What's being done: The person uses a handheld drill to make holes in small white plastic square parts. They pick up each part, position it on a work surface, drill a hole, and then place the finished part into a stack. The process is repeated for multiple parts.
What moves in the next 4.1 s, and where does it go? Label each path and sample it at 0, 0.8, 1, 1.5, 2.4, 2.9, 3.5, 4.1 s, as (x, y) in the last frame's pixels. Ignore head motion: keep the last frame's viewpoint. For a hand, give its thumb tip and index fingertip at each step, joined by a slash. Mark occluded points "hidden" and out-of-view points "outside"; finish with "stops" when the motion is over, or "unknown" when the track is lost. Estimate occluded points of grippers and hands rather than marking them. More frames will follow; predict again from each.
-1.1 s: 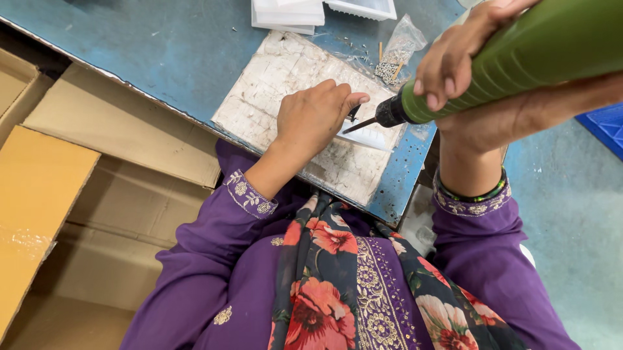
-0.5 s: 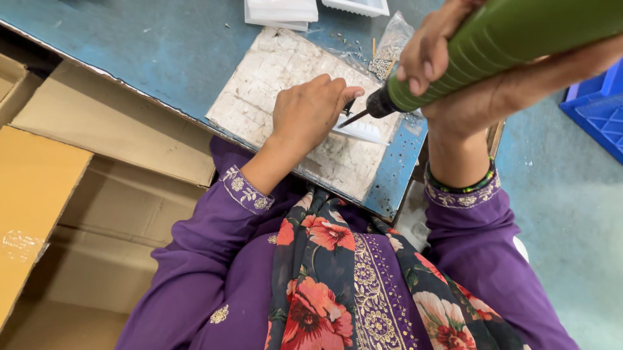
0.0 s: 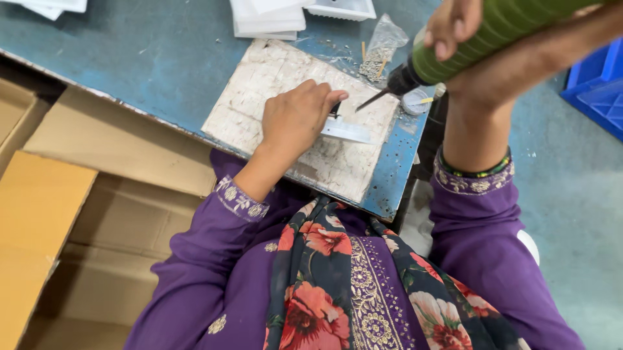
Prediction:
green electric drill: (482, 27) (475, 45) (494, 44) (576, 79) (576, 79) (576, 79) (576, 79) (582, 86)
white square plastic panel with black clips: (331, 127) (338, 104) (316, 99) (284, 105) (319, 100) (331, 111) (325, 110) (326, 116)
left hand: (343, 94)/(323, 103) (338, 114)/(330, 85) (314, 99)/(306, 73) (232, 97)/(239, 85) (234, 106)/(239, 85) (333, 124)/(333, 94) (330, 78)/(315, 91) (338, 78)/(313, 95)
right hand: outside/(480, 18) (370, 80)/(375, 74) (369, 81)/(366, 92) (364, 50)/(361, 71) (349, 119)/(358, 84) (338, 126)/(335, 92) (355, 145)/(358, 118) (567, 66)/(596, 38)

